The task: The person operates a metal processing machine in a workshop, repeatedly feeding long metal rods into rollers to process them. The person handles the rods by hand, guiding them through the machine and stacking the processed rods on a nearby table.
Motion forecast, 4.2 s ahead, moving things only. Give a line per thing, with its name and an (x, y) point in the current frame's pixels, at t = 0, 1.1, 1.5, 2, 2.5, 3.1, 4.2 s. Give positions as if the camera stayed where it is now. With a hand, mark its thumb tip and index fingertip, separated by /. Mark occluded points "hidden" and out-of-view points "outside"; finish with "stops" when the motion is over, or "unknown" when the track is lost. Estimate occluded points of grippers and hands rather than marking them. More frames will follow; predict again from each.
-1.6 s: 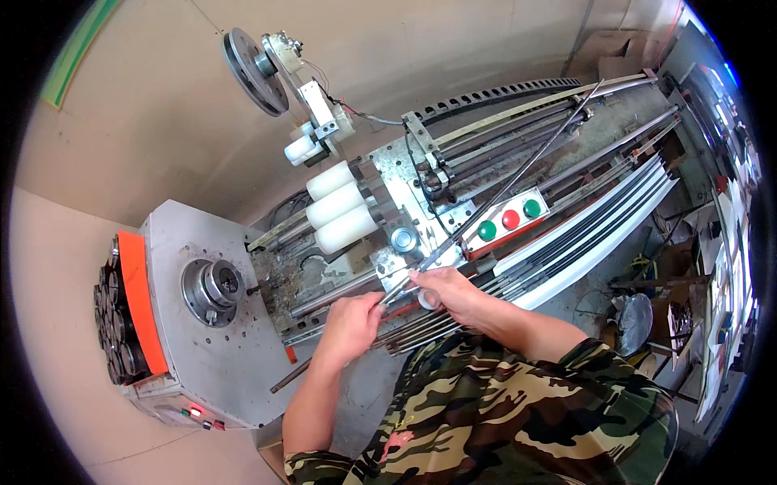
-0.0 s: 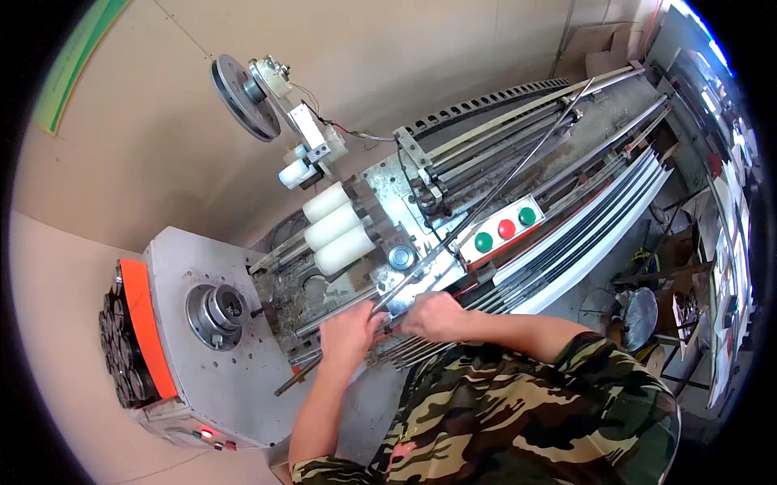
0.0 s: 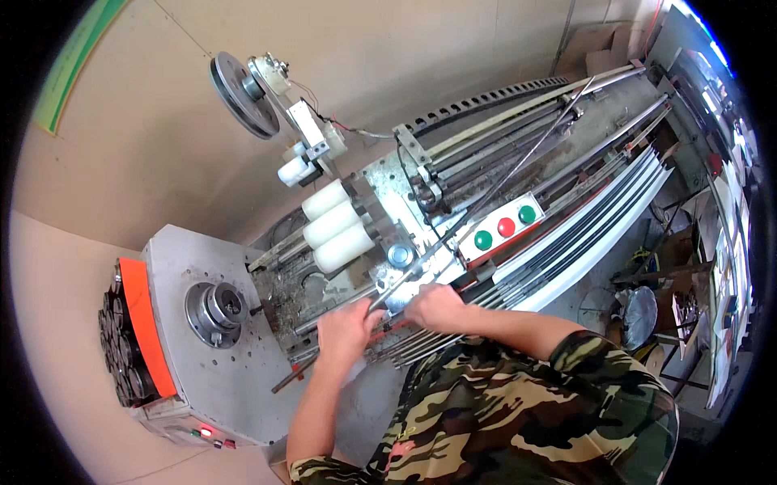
long dark metal rod: (449, 236) (542, 259) (559, 265) (559, 268) (563, 266) (558, 276) hidden
left hand: (380, 309)/(370, 304) (371, 344)/(365, 339) (390, 344)/(385, 337) (397, 366)/(393, 360) (407, 364)/(402, 354) (420, 365)/(406, 366) (376, 364)/(378, 365)
right hand: (411, 322)/(414, 318) (555, 234)/(547, 242) (572, 244)/(562, 253) (564, 248)/(555, 260) (568, 244)/(564, 257) (550, 289)/(554, 283) (550, 271)/(551, 256)

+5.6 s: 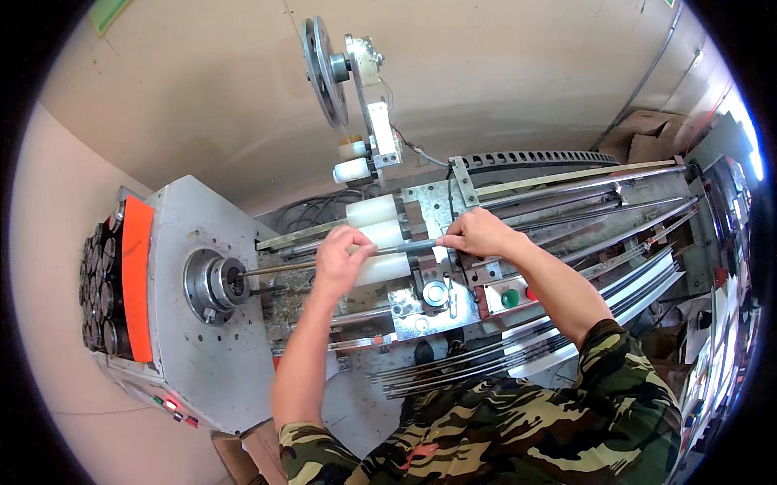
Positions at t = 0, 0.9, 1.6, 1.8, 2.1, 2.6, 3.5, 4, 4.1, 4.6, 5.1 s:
long dark metal rod: (449, 241) (450, 239) (454, 238) (456, 237) (454, 232) (454, 232) (461, 227) (439, 242) (443, 241) (450, 237) (458, 222)
round black knob: (435, 292) (435, 292) (435, 292) (435, 292) (435, 292) (435, 292) (435, 292) (426, 304) (429, 307) (405, 307) (429, 279)
left hand: (370, 249)/(364, 248) (362, 258)/(362, 240) (373, 258)/(363, 239) (372, 261)/(369, 245) (368, 254)/(366, 247) (371, 252)/(372, 247) (387, 267)/(383, 241) (379, 272)/(377, 251) (382, 271)/(380, 251) (362, 277)/(367, 252) (363, 268)/(368, 242)
right hand: (441, 244)/(454, 242) (442, 243)/(450, 237) (440, 244)/(447, 237) (440, 243)/(448, 236) (440, 239)/(447, 230) (435, 241)/(438, 225) (446, 239)/(451, 224) (404, 326)/(419, 318) (407, 327)/(423, 320) (393, 326)/(410, 321) (438, 323)/(425, 290)

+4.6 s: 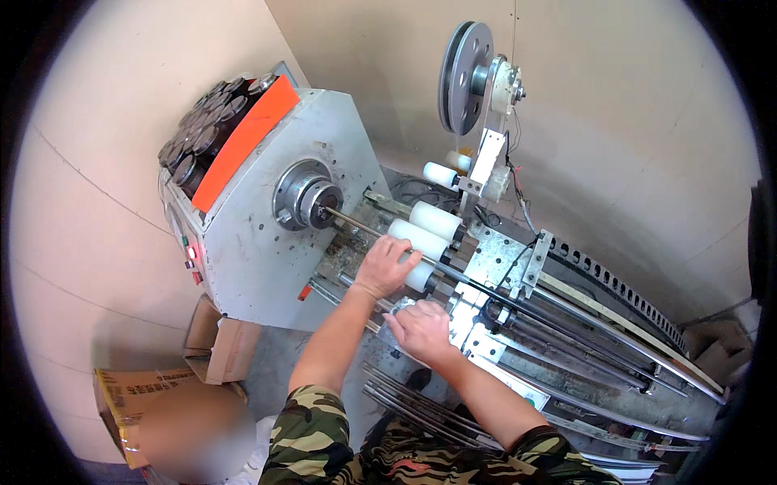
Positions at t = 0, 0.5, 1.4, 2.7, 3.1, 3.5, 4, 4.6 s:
long dark metal rod: (492, 293) (507, 287) (534, 261) stops
small metal snips: hidden hidden hidden (494, 347) (526, 389) (555, 428) (541, 454) (494, 442)
round black knob: (413, 315) (607, 402) stops
left hand: (404, 269)/(419, 253) (410, 263)/(426, 246) (399, 274)/(398, 248) (353, 388)/(353, 392) (353, 384)/(350, 387) (363, 375)/(356, 377) (352, 375)/(344, 376) (339, 380)/(332, 380)
right hand: (388, 318)/(403, 325) (418, 344)/(429, 312) (558, 331)/(596, 309) (473, 369)/(482, 357) (509, 368)/(531, 361) (554, 423)/(555, 422) (539, 452)/(539, 457) (488, 436)/(489, 445)

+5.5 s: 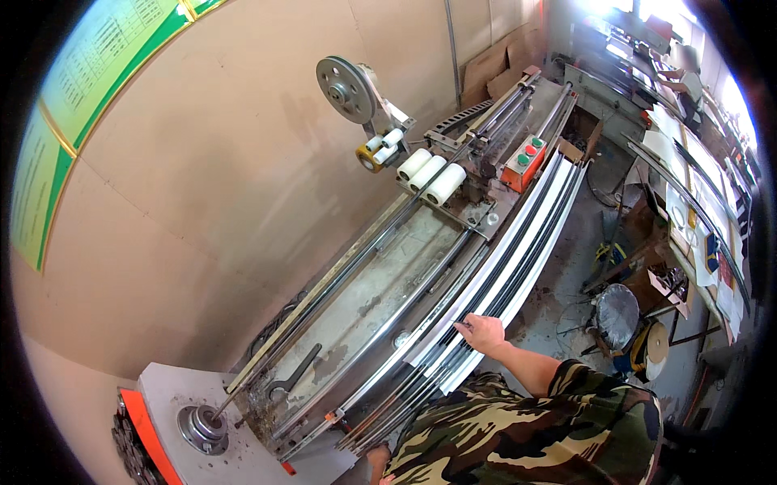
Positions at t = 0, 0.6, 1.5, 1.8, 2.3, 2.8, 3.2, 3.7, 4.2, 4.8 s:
small metal snips: (464, 325) (439, 355) (427, 364) (430, 360) (453, 345) (476, 318) (496, 298) (514, 269) (530, 243) (545, 213)
left hand: (384, 440)/(382, 444) (369, 449)/(368, 453) (361, 450)/(361, 455) (362, 452)/(363, 457) (375, 454)/(375, 460) (390, 446)/(389, 453) (396, 438)/(397, 446) (417, 426)/(422, 437) (441, 408)/(438, 417) (469, 383)/(465, 391)
right hand: (456, 327)/(468, 327) (431, 355)/(444, 356) (421, 364)/(435, 366) (424, 362)/(438, 362) (443, 347)/(458, 348) (468, 321)/(482, 322) (487, 300)/(499, 301) (509, 271)/(519, 274) (524, 246)/(533, 248) (542, 215)/(550, 218)

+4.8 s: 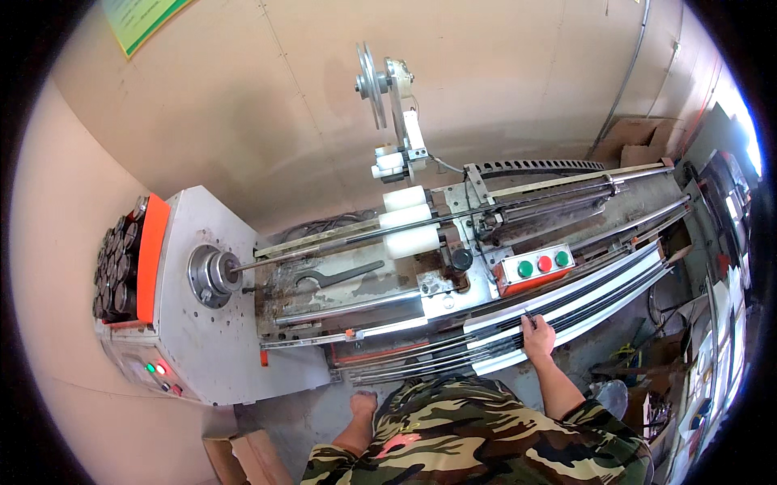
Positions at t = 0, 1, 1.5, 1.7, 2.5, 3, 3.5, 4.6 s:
long dark metal rod: (442, 218) (442, 218) (442, 218) (442, 218) (469, 211) (470, 230) (468, 228) (476, 244)
small tape roll: (447, 303) (447, 303) (447, 303) (447, 303) (447, 303) (447, 303) (447, 303) (433, 289)
small metal snips: (529, 319) (540, 250) hidden hidden hidden hidden (416, 220) hidden
round black knob: (461, 259) (461, 259) (442, 268) (432, 269) (439, 251) (449, 247) stops
left hand: (373, 393)/(367, 396) (397, 402)/(391, 405) (343, 346)/(323, 344) (354, 283)/(327, 272) (413, 229)/(368, 190) (426, 251)/(401, 256) (427, 246)/(401, 250) (432, 265)/(421, 263)
right hand: (524, 319)/(532, 326) (543, 255)/(541, 260) (441, 283)/(441, 276) (426, 283)/(430, 278) (436, 266)/(433, 260) (429, 219)/(444, 228) (416, 217)/(433, 222) (435, 295)/(439, 290)

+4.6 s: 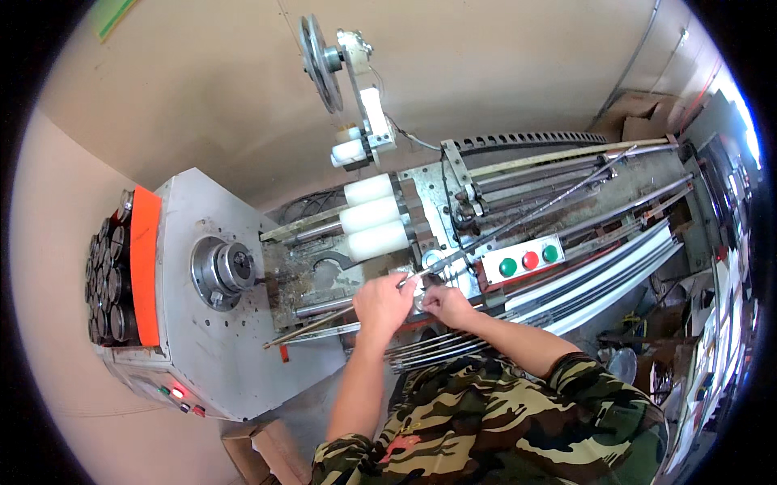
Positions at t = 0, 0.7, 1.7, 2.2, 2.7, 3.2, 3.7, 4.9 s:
long dark metal rod: (464, 252) (474, 263) (473, 274) (475, 273) (475, 273) (472, 259) (474, 268) (561, 307)
small tape roll: (421, 303) (438, 304) (445, 330) (444, 326) (444, 328) hidden hidden hidden
left hand: (416, 280)/(404, 279) (423, 304)/(410, 286) (411, 331)/(410, 330) (409, 333)/(403, 336) (400, 336)/(390, 331) (391, 320)/(383, 317) (396, 329)/(395, 319) (400, 360)/(398, 350)
right hand: (425, 309)/(429, 302) (434, 314)/(455, 308) (441, 297)/(426, 318) (439, 295)/(426, 318) (435, 314)/(426, 321) (420, 328)/(421, 326) (464, 275)/(449, 270) (589, 288)/(581, 302)

